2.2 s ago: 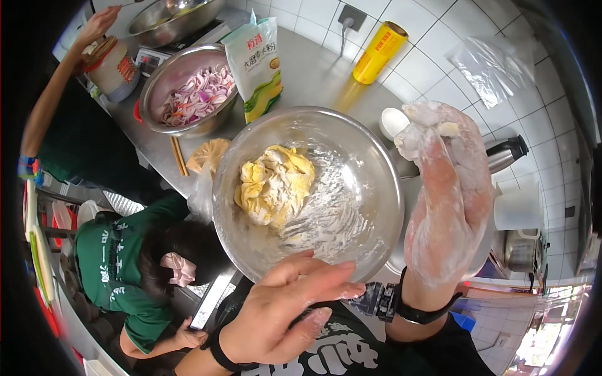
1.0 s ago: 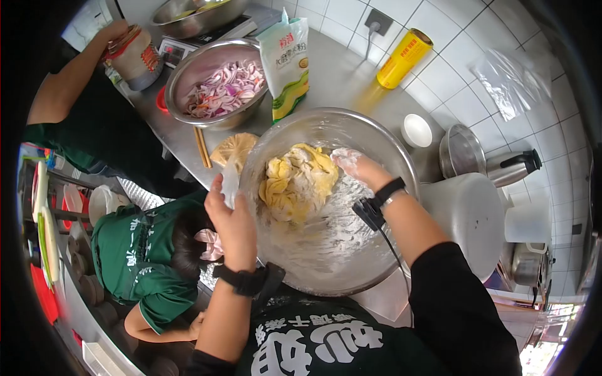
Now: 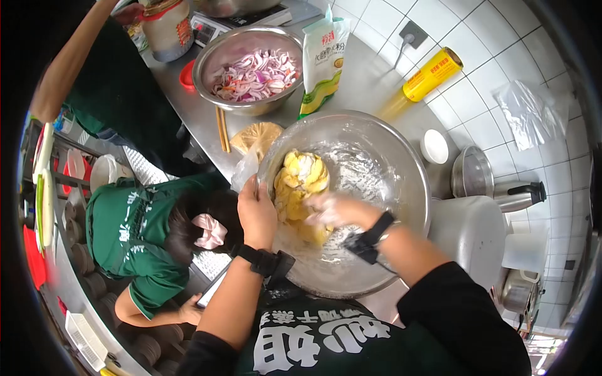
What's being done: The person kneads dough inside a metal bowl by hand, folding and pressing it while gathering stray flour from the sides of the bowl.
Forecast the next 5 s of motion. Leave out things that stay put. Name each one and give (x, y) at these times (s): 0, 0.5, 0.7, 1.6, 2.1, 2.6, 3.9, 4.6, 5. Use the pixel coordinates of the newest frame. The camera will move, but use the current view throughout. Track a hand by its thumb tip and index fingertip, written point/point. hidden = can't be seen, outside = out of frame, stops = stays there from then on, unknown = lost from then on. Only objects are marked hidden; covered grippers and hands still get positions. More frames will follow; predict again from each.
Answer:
yellow dough: (302, 195) (302, 220) (307, 222) (314, 240) (317, 232) (319, 237) (310, 233) (319, 249) (318, 249)
large floury steel mixing bowl: (343, 204) (339, 210) (340, 207) (338, 217) (340, 216) (339, 216) (341, 215) stops
right hand: (315, 213)/(308, 196) (306, 218)/(304, 202) (315, 241)/(312, 228) (316, 250)/(313, 230) (313, 237)/(313, 233) (362, 204)/(357, 201) (300, 194)/(300, 188) (322, 236)/(311, 221) (352, 218)/(340, 201)

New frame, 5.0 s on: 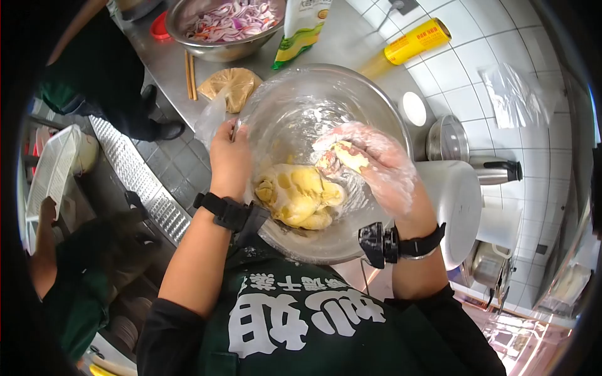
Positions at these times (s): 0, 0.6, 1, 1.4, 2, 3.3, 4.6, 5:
yellow dough: (298, 196) (277, 186) (276, 180) (277, 182) (271, 188) (297, 173) (277, 170) (284, 169)
right hand: (340, 158)/(325, 139) (279, 210)/(288, 187) (286, 195)/(289, 190) (296, 142)/(292, 153) (290, 204)/(289, 184) (332, 204)/(323, 190) (283, 181)/(274, 165) (302, 160)/(290, 143)

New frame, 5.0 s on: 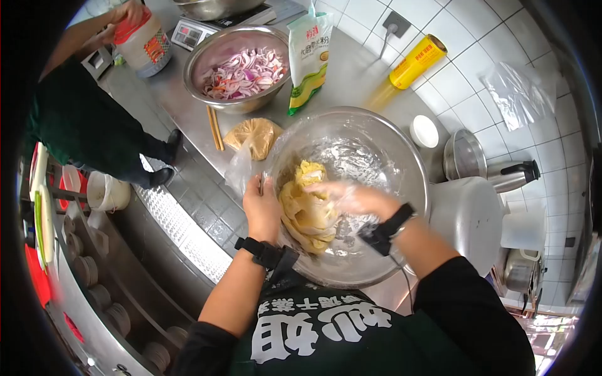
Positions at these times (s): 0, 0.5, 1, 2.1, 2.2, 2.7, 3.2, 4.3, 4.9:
yellow dough: (308, 208) (297, 221) (306, 217) (312, 222) (311, 223) (296, 215) (295, 212) (302, 225) (295, 236)
large floury steel mixing bowl: (346, 196) (344, 198) (345, 198) (338, 196) (338, 196) (336, 193) (338, 197) (338, 199) (331, 198)
left hand: (268, 179)/(262, 174) (266, 180)/(262, 177) (269, 180)/(264, 176) (262, 177)/(258, 173) (263, 177)/(259, 174) (261, 176)/(258, 173) (261, 174)/(256, 171) (257, 178)/(254, 170) (252, 198)/(247, 177)
right hand: (323, 199)/(311, 184) (313, 230)/(309, 208) (317, 206)/(311, 193) (319, 211)/(308, 202) (333, 212)/(321, 200) (308, 227)/(316, 203) (304, 220)/(315, 217) (311, 231)/(317, 225) (296, 157)/(298, 158)

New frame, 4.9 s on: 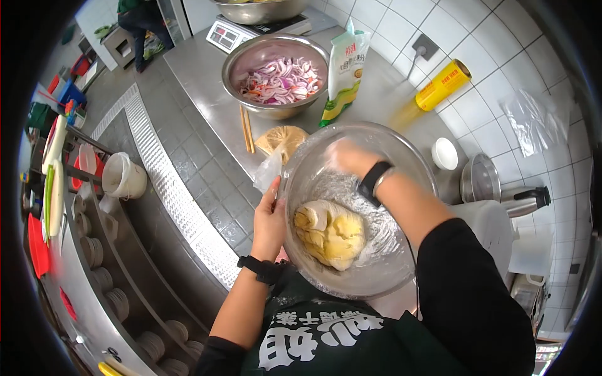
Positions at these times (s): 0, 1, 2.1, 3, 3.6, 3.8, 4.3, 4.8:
yellow dough: (329, 233) (329, 233) (357, 233) (316, 220) (362, 194) (360, 188) (365, 193) (337, 185)
left hand: (283, 202)/(280, 180) (282, 188)/(282, 175) (279, 190)/(276, 175) (284, 184)/(282, 170) stops
right hand: (326, 167)/(328, 168) (299, 206)/(302, 208) (363, 250)/(357, 236) (318, 234)/(327, 206) (355, 204)/(363, 184) (346, 191)/(355, 182) (383, 193)/(383, 187) (315, 198)/(324, 197)

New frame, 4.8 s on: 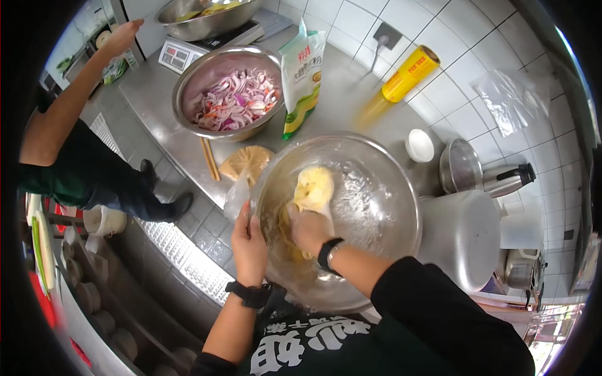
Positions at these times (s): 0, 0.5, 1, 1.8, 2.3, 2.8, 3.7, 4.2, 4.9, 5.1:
yellow dough: (308, 207) (309, 217) (302, 233) (296, 234) (302, 231) (303, 250) (309, 238) stops
large floury steel mixing bowl: (335, 221) (336, 225) (333, 221) (341, 223) (341, 222) (339, 223) (339, 226) (350, 229) stops
left hand: (254, 218)/(248, 203) (254, 216)/(248, 202) (253, 216)/(247, 203) (260, 216)/(254, 203) (260, 216)/(255, 202) (260, 216)/(254, 203) (260, 213)/(255, 200) (355, 297)/(365, 285) (366, 301)/(384, 286) (363, 296)/(368, 279)
right hand: (289, 220)/(298, 216) (326, 179)/(325, 171) (298, 257)/(289, 250) (293, 251)/(301, 225) (307, 237)/(303, 216) (306, 240)/(305, 218) (346, 244)/(334, 231) (380, 220)/(374, 204) (379, 219)/(381, 204) (381, 222)/(383, 208)

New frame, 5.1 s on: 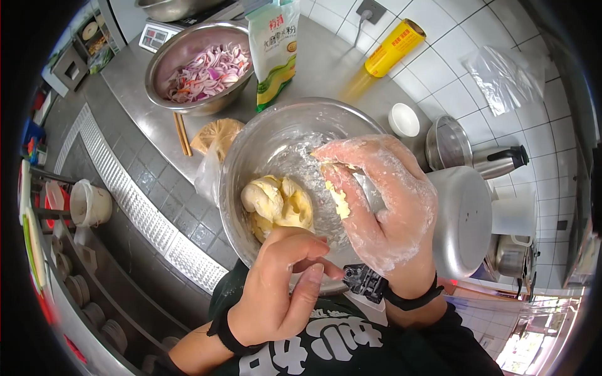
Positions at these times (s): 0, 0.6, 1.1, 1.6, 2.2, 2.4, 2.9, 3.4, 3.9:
yellow dough: (277, 207) (277, 207) (275, 212) (265, 199) (271, 216) (267, 218) (272, 214) (282, 204) (313, 190)
left hand: (323, 274)/(327, 252) (320, 277)/(331, 259) (219, 176)/(215, 163) (219, 171)/(217, 158) (218, 176)/(216, 163) stops
right hand: (337, 175)/(337, 155) (351, 167)/(353, 150) (291, 224)/(290, 218) (270, 214)/(276, 219) (267, 212)/(277, 199) (278, 232)/(281, 221) (283, 233)/(279, 186) (287, 200)/(288, 171) (311, 212)/(310, 192)

